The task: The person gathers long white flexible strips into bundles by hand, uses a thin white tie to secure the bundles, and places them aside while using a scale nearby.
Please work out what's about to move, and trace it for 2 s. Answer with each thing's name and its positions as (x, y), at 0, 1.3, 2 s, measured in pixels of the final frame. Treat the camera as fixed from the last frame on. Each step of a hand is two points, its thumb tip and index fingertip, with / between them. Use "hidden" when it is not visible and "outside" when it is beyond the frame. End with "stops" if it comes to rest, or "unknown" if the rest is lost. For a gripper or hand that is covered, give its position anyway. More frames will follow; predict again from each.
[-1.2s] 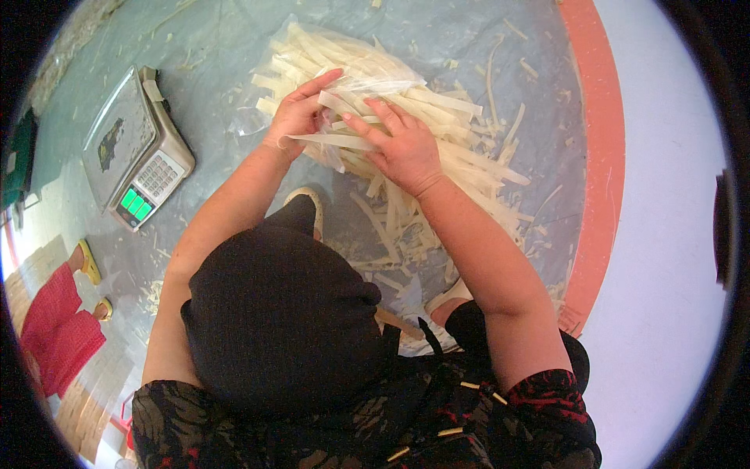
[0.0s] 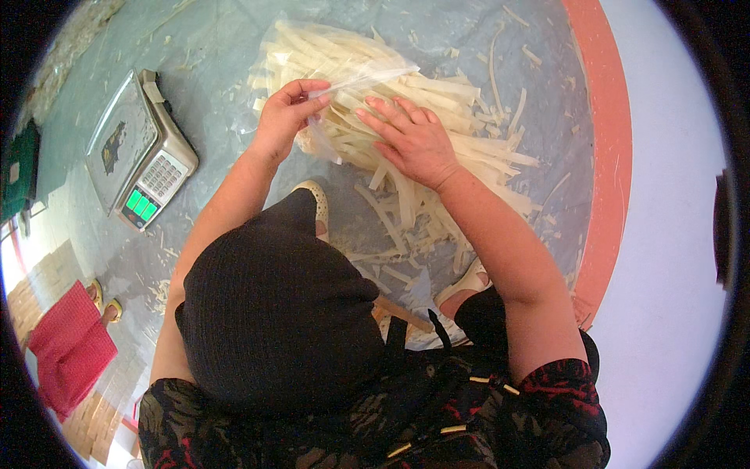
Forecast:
left hand: (330, 103)/(331, 90) (358, 137)/(374, 93) (374, 121)/(392, 77)
right hand: (382, 144)/(362, 111) (401, 159)/(406, 97) (392, 126)/(389, 89)

